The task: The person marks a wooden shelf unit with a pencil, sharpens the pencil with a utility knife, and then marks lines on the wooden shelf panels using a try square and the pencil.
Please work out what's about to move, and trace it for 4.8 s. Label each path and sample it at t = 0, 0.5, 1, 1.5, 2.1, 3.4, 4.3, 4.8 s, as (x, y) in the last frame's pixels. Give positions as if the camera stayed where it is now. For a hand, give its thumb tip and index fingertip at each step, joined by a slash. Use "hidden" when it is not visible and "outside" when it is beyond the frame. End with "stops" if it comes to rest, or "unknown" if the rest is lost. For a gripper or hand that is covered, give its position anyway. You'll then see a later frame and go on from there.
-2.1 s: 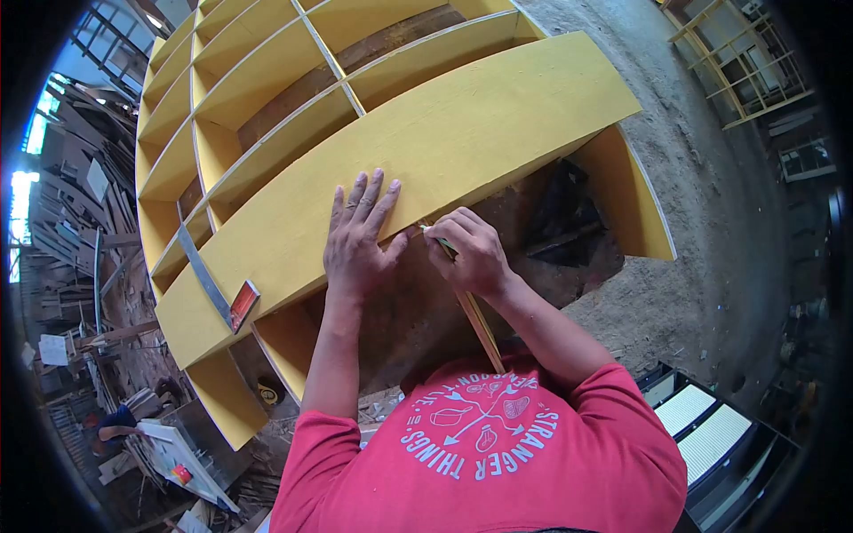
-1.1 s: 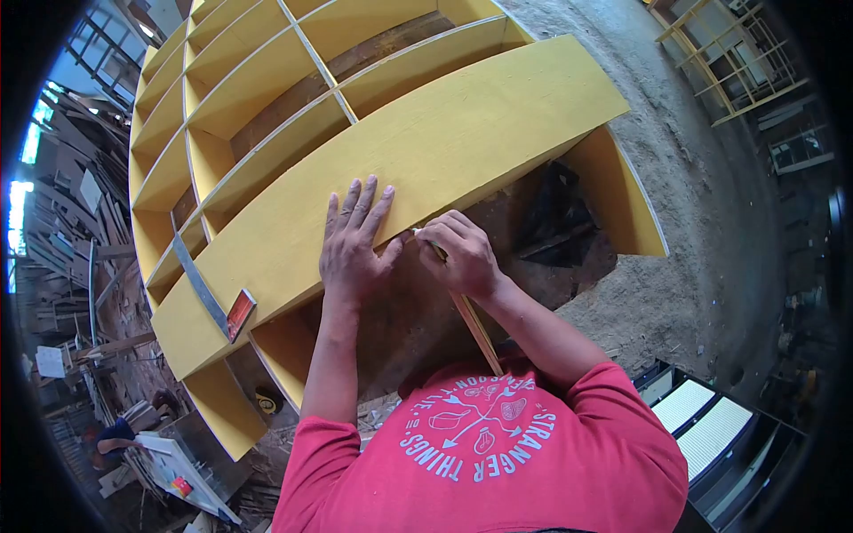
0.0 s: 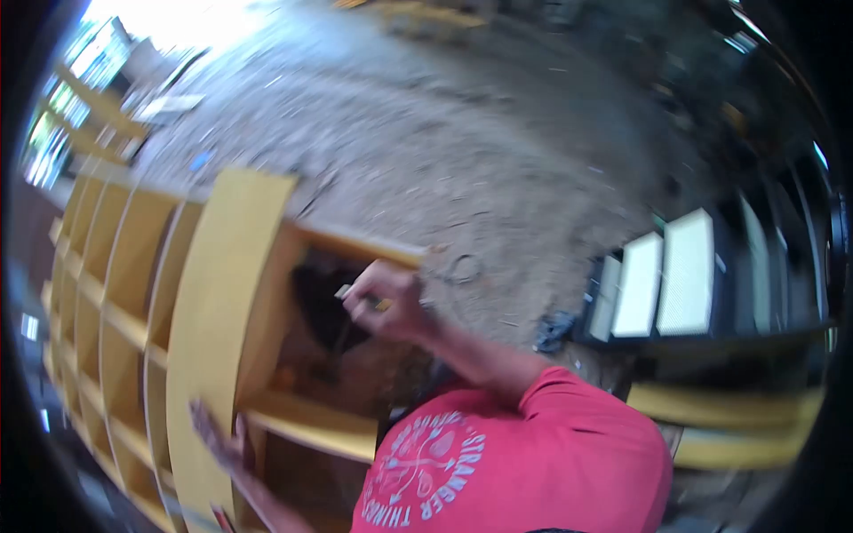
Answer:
green and yellow pencil: (368, 300) (323, 191) (287, 197) (290, 202) (288, 200) (291, 200) (296, 172) (299, 197)
left hand: (237, 415)/(199, 400) (243, 371)/(193, 372) (266, 253)/(248, 235) stops
right hand: (352, 299)/(355, 296) (314, 196)/(310, 191) (282, 204)/(278, 200) (287, 211)/(282, 208) (286, 207)/(285, 202) (286, 206)/(286, 201) (290, 183)/(286, 179) (289, 205)/(289, 199)

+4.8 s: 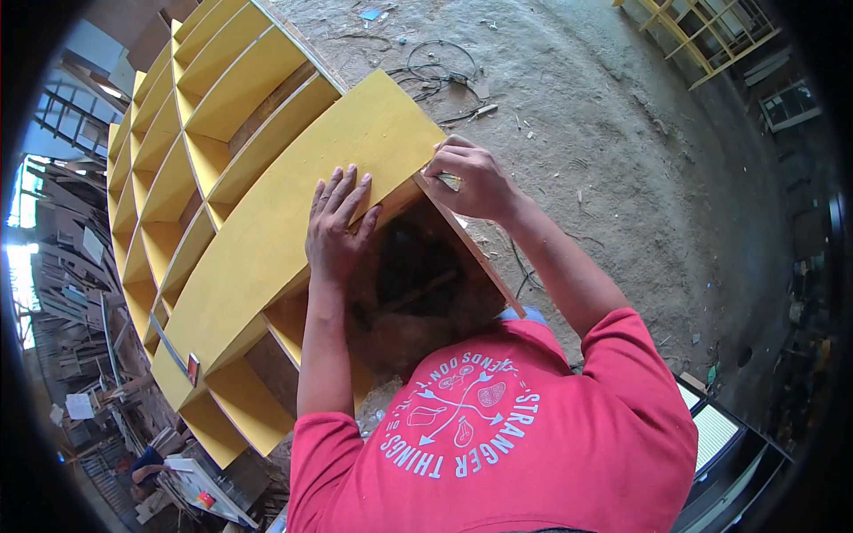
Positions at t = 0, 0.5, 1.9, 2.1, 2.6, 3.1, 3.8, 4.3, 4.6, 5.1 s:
green and yellow pencil: (446, 180) hidden hidden hidden (455, 162) (456, 177) (401, 328) hidden hidden hidden
left hand: (377, 207)/(366, 176) (377, 206)/(366, 176) (376, 206)/(367, 176) (376, 206)/(367, 176) (376, 208)/(366, 177) (365, 218)/(357, 192) (387, 330)/(387, 323) (306, 411)/(310, 409) (312, 439)/(315, 436) (313, 472)/(313, 468)
right hand: (430, 180)/(434, 175) (429, 179)/(437, 176) (431, 181)/(436, 176) (435, 181)/(433, 178) (441, 165)/(442, 158) (469, 178)/(460, 170) (416, 330)/(413, 321) (411, 333)/(406, 317) (396, 319)/(384, 307) (303, 442)/(300, 436)

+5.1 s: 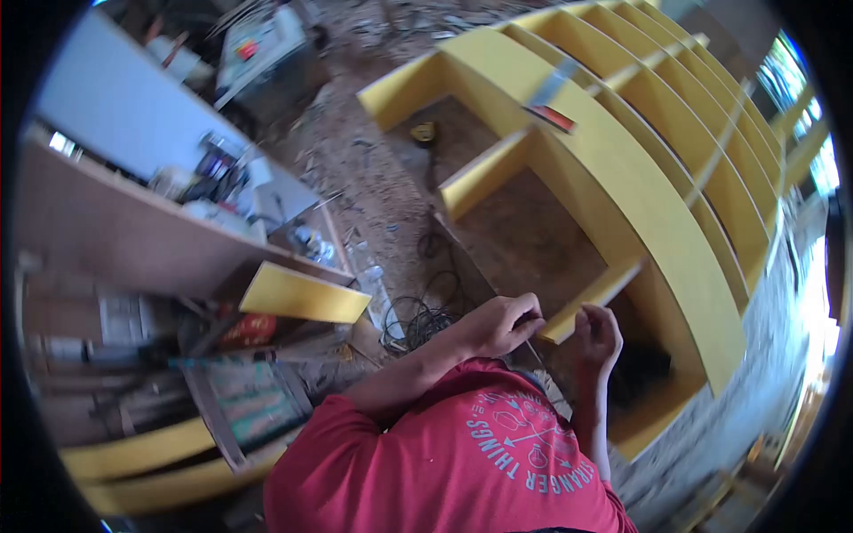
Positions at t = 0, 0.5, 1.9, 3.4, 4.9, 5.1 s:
dark red sandpaper sheet: hidden hidden (189, 190) (183, 207) (197, 223) (197, 223)
crumpled black plastic bag: hidden hidden (198, 201) (198, 201) (199, 183) (178, 188)
left hand: (540, 326)/(536, 319) (401, 310)/(395, 309) (221, 163)/(223, 166) (227, 183)/(230, 188) (231, 173)/(233, 177) (231, 171)/(233, 176)
right hand: (578, 315)/(580, 310) (428, 316)/(424, 306) (234, 164)/(235, 159) (187, 195)/(188, 193) (224, 177)/(217, 176) (210, 184)/(200, 188)

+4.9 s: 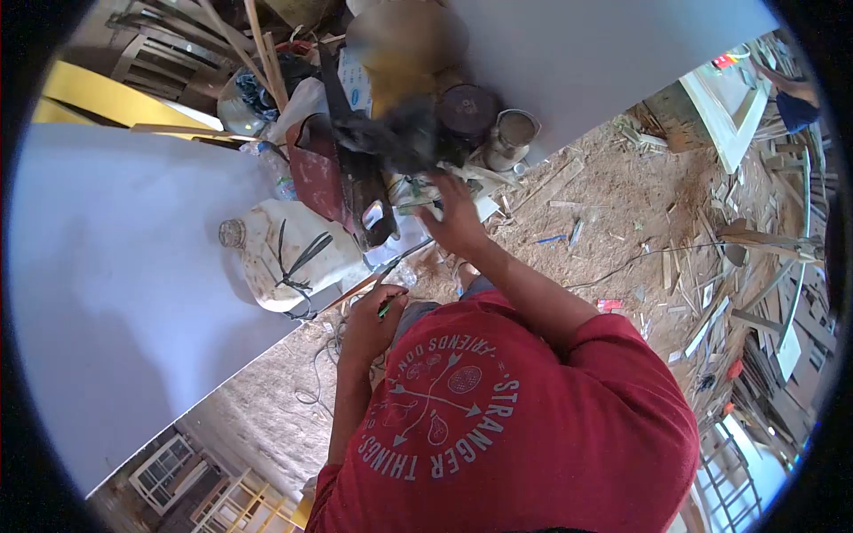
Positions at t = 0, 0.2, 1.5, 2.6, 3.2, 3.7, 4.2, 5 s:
green and yellow pencil: (386, 305) (389, 302) hidden hidden (287, 474) (281, 460) hidden hidden
crumpled black plastic bag: (400, 133) (345, 122) (306, 269) hidden hidden hidden hidden hidden
left hand: (402, 299)/(400, 293) (407, 294)/(404, 289) (340, 369)/(347, 358) (274, 488)/(278, 482) (285, 478)/(292, 469) (280, 463)/(285, 460) (253, 491)/(257, 485) (237, 451)/(240, 450)
right hand: (422, 209)/(427, 178) (379, 222)/(363, 199) (344, 371)/(332, 358) (270, 474)/(268, 473) (282, 471)/(279, 472) (278, 454)/(274, 453) (249, 486)/(247, 486) (233, 459)/(231, 453)

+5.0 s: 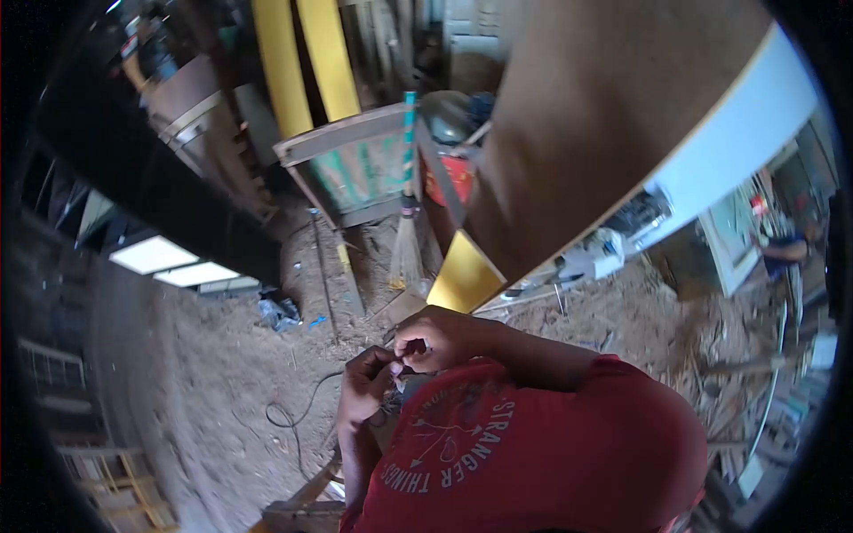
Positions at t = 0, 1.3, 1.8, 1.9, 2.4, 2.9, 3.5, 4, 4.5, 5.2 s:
crumpled black plastic bag: hidden (606, 213) (622, 177) (620, 179) (593, 194) (585, 204) stops
yellow plastic piece: (609, 175) (609, 175) (609, 175) (609, 175) (609, 175) (585, 161) (577, 167) (577, 167) (577, 167) (586, 161)
left hand: (398, 363)/(399, 365) (619, 271)/(612, 271) (629, 243)/(626, 246) (630, 243)/(627, 246) (623, 259)/(620, 263) (619, 257)/(616, 260) (626, 251)/(622, 254) (623, 250)/(620, 254) (624, 255)/(619, 258) (626, 261)/(619, 266)
right hand: (409, 364)/(408, 355) (594, 235)/(595, 230) (622, 195)/(616, 184) (622, 199)/(616, 185) (602, 206)/(608, 195) (595, 211)/(593, 197) (590, 210)/(586, 201) (613, 224)/(610, 216) (622, 214)/(619, 206) (595, 235)/(593, 191)

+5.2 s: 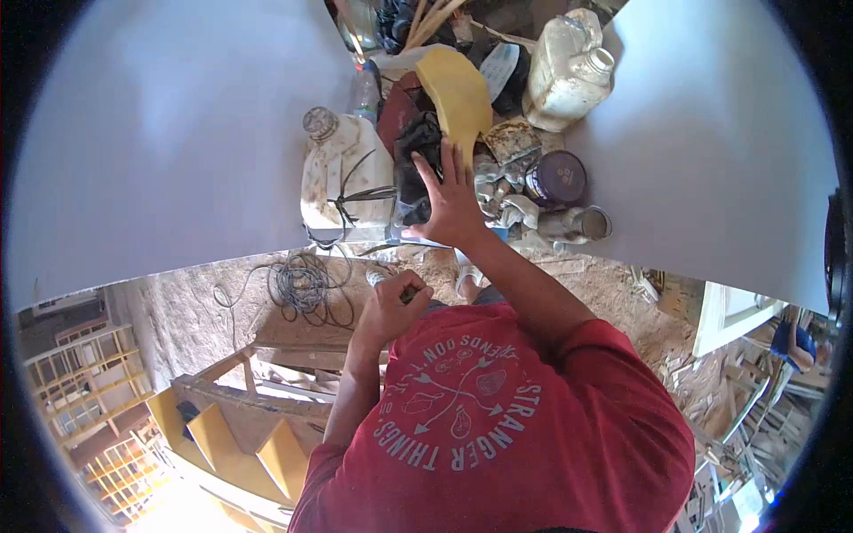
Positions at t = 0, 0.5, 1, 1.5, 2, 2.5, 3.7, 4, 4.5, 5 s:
green and yellow pencil: (407, 294) (394, 256) (396, 260) (397, 263) (391, 258) hidden hidden hidden hidden hidden
dark red sandpaper sheet: (397, 113) (397, 113) (397, 113) (423, 110) (471, 137) (471, 137) hidden hidden hidden hidden
crumpled black plastic bag: (417, 163) (430, 173) (482, 163) (491, 168) (501, 173) (512, 180) hidden hidden hidden hidden
yellow plastic piece: (456, 96) (452, 102) (531, 114) (535, 112) (535, 112) (535, 112) hidden hidden hidden hidden
dark hand saw: hidden (416, 203) (466, 123) (483, 141) (483, 141) (483, 141) hidden hidden hidden hidden
round reddish sanding disc: hidden hidden hidden (468, 159) (512, 188) (429, 220) hidden hidden hidden hidden
left hand: (428, 290)/(420, 291) (411, 252)/(394, 231) (459, 258)/(450, 227) (413, 261)/(408, 246) (411, 251)/(405, 234) (442, 284)/(440, 289) (687, 295)/(676, 293) (737, 182)/(728, 181) (713, 66)/(708, 68) outside
right hand: (409, 226)/(420, 154) (439, 215)/(448, 176) (453, 200)/(457, 151) (471, 147)/(486, 142) (515, 183)/(530, 177) (456, 268)/(442, 253) (700, 295)/(696, 289) (746, 183)/(742, 176) (729, 71)/(725, 67) outside

